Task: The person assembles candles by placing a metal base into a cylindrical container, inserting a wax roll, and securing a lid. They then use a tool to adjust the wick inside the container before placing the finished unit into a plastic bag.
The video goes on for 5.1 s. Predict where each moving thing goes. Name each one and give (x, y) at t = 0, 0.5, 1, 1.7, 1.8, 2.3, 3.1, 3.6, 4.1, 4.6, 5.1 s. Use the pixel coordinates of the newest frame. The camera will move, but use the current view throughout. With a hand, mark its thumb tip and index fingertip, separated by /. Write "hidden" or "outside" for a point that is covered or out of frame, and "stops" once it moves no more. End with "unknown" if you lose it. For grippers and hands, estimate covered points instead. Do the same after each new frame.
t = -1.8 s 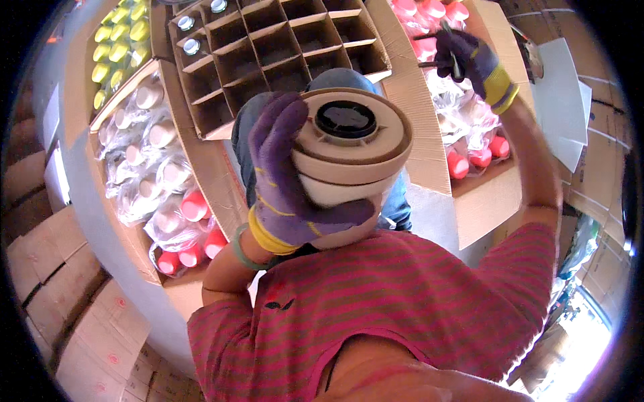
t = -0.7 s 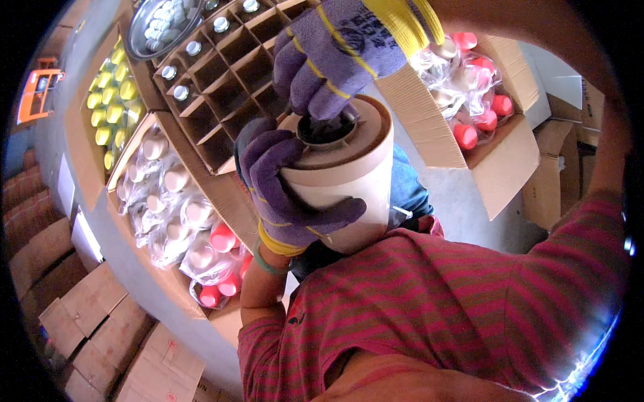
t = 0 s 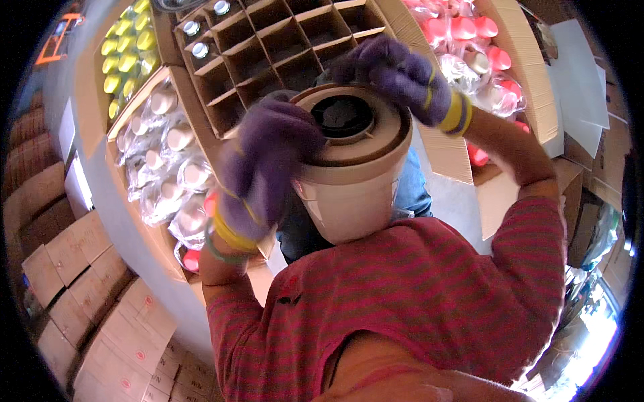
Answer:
beige plastic flask: (350, 166) (360, 163) (353, 163) (374, 183) (377, 181) (376, 192) (394, 185) (383, 207) (385, 214) (403, 185) (388, 202)
small metal pliers: hidden hidden hidden (410, 174) (415, 176) (436, 188) (406, 113) (424, 179) (435, 250) (424, 109) hidden
left hand: (290, 124)/(299, 123) (299, 116)/(300, 108) (289, 118)/(291, 103) (327, 171)/(315, 148) (334, 167)/(325, 132) (330, 192)/(320, 172) (364, 146)/(367, 137) (326, 213)/(309, 198) (334, 225)/(331, 193) (389, 146)/(387, 138) (349, 200)/(343, 186)
right hand: (373, 76)/(351, 66) (370, 75)/(349, 61) (374, 71)/(362, 65) (411, 156)/(388, 146) (399, 147)/(386, 127) (404, 188)/(415, 141) (390, 145)/(419, 138) (431, 207)/(409, 203) (419, 224)/(395, 217) (401, 138)/(413, 129) (390, 181)/(380, 147)

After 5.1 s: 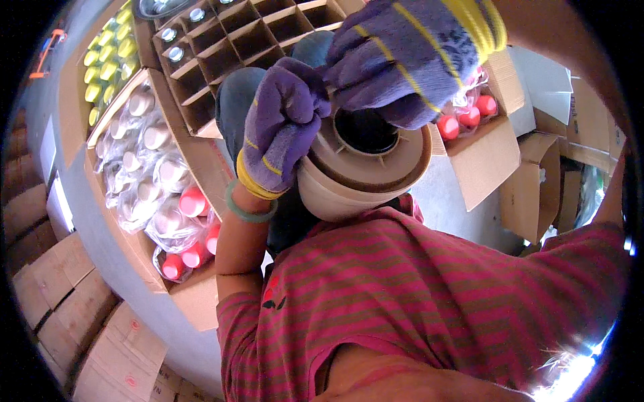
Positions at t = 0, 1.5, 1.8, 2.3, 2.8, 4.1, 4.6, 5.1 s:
beige plastic flask: (360, 161) (296, 136) (278, 151) (296, 122) (311, 120) (325, 101) (284, 92) (173, 189)
clear plastic bag: hidden (386, 162) (374, 160) outside (230, 25) (313, 88) (258, 94) (140, 222)
left hand: (313, 119)/(305, 102) (240, 91)/(238, 84) (220, 115)/(210, 114) (233, 81)/(235, 70) (222, 51)/(198, 36) (324, 208)/(328, 195) (312, 204)/(298, 189) (149, 251)/(149, 257)
right hand: (353, 110)/(342, 89) (394, 59)/(394, 44) (369, 180)/(350, 147) outside (312, 14)/(304, 12) (378, 138)/(372, 133) (353, 109)/(345, 103) (174, 169)/(160, 154)

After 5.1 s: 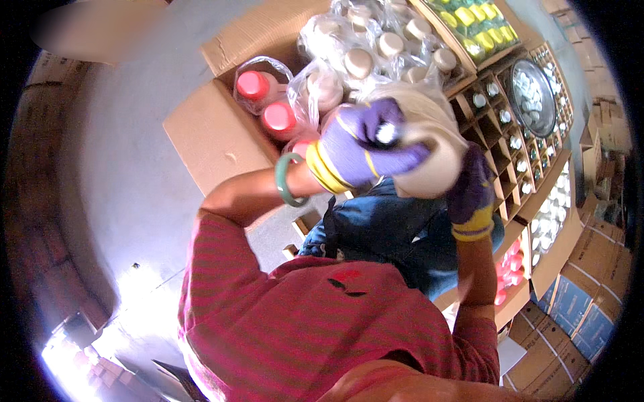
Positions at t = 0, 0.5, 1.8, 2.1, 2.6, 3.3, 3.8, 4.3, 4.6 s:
beige plastic flask: (423, 146) (295, 43) hidden (373, 115) stops
clear plastic bag: (418, 116) (291, 51) hidden (398, 133) stops
beige plastic flask: (383, 97) (383, 97) (383, 97) (383, 97) (383, 97) (383, 97) (383, 97) (387, 88) (519, 221)
clear plastic bag: (382, 106) (382, 106) (382, 106) (382, 106) (382, 106) (382, 106) (382, 106) (393, 92) (555, 249)
left hand: (423, 156)/(393, 134) (291, 30)/(282, 25) (288, 93)/(284, 77) (301, 128)/(293, 103) (298, 132)/(289, 115) (296, 133)/(288, 115) (360, 80)/(364, 56) (383, 41)/(380, 35) (525, 102)/(537, 80)
right hand: (452, 163)/(462, 145) (311, 75)/(308, 71) (501, 270)/(507, 254) (431, 296)/(437, 284) (423, 290)/(429, 278) (426, 288)/(430, 275) (431, 284)/(434, 271) (506, 303)/(512, 291) (417, 252)/(430, 232)

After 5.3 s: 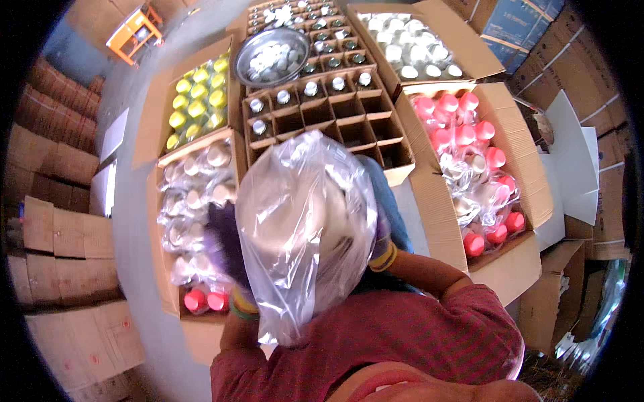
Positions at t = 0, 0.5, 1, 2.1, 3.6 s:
beige plastic flask: (305, 221) (338, 206) (317, 194) (335, 224) (331, 230)
clear plastic bag: (302, 229) (313, 209) (282, 151) (375, 247) (394, 251)
left hand: (227, 259)/(220, 246) (297, 230)/(295, 214) (282, 163)/(289, 157) (290, 173)/(306, 174) (302, 217)/(273, 172)
right hand: (343, 226)/(347, 197) (399, 250)/(394, 209) (374, 280)/(367, 272) (385, 270)/(369, 264) (365, 162)/(343, 151)

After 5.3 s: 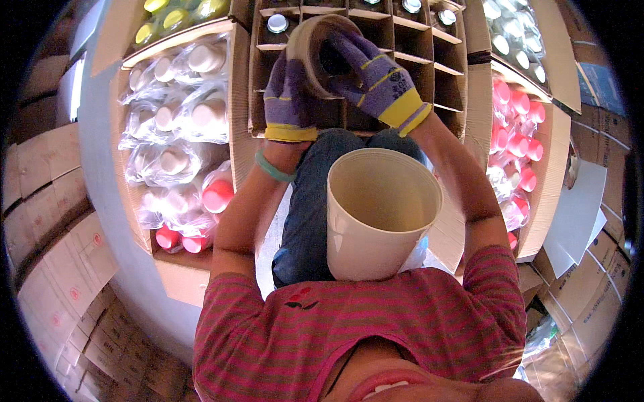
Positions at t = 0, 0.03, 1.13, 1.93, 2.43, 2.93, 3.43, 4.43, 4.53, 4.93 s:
beige plastic flask: (378, 216) (378, 216) (378, 216) (369, 255) (374, 251) (383, 253) (395, 277) (375, 257) (372, 253) (381, 251)
round beige screw lid with black center: (324, 55) (325, 56) hidden (372, 60) stops
silvered glass flask liner: (278, 24) (278, 24) (352, 37) (395, 231) (390, 235) (399, 257) (404, 300) (398, 261) (399, 252) (398, 251)
left hand: (306, 70)/(303, 46) (311, 70)/(306, 46) (339, 103)/(337, 34) (337, 232)/(359, 194) (371, 265)/(356, 170) (384, 282)/(361, 177) (385, 334)/(401, 244) (376, 306)/(374, 197) (366, 295)/(362, 189) (368, 295)/(399, 203)
right hand: (338, 71)/(342, 36) (338, 71)/(341, 39) (403, 19)/(358, 17) (446, 237)/(424, 160) (391, 226)/(390, 185) (422, 251)/(374, 225) (432, 282)/(385, 264) (407, 242)/(384, 218) (411, 199)/(391, 172) (402, 62)/(397, 64)

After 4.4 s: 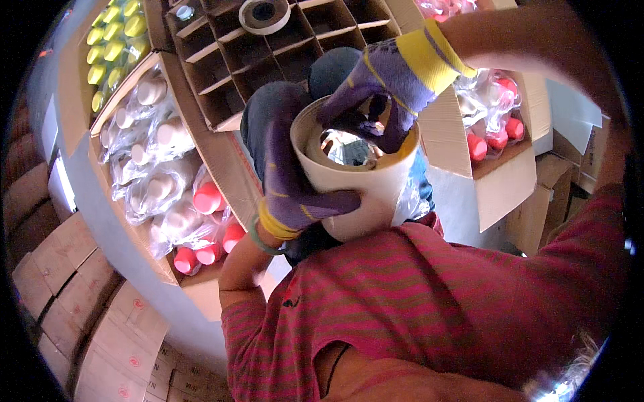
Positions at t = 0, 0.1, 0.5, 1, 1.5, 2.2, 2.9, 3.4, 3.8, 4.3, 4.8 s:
beige plastic flask: (357, 176) (350, 171) (357, 164) (350, 161) (350, 161) (352, 166) (355, 166) (349, 170) (340, 176) (343, 177) (338, 180)
round beige screw lid with black center: (264, 14) (264, 14) (264, 14) (257, 5) outside (348, 132) (371, 143) (373, 119) (366, 112) (382, 121) (364, 124)
silvered glass flask liner: (352, 144) (346, 133) (346, 134) (344, 130) (344, 130) hidden hidden hidden hidden hidden hidden
left hand: (361, 210)/(292, 95) (344, 204)/(268, 89) (343, 200)/(295, 73) (270, 111)/(257, 58) (272, 12)/outside (235, 87)/(289, 50) (291, 108)/(330, 94) (287, 121)/(288, 62) (262, 87)/(295, 53) (286, 118)/(319, 78) (242, 119)/(306, 45)
right hand: (366, 132)/(332, 122) (345, 90)/(315, 80) (307, 8)/(307, 13) (273, 12)/(276, 13) outside (424, 134)/(391, 81) (424, 95)/(368, 76) (402, 77)/(368, 65) (397, 77)/(353, 70) (428, 84)/(363, 75) (384, 78)/(348, 75)

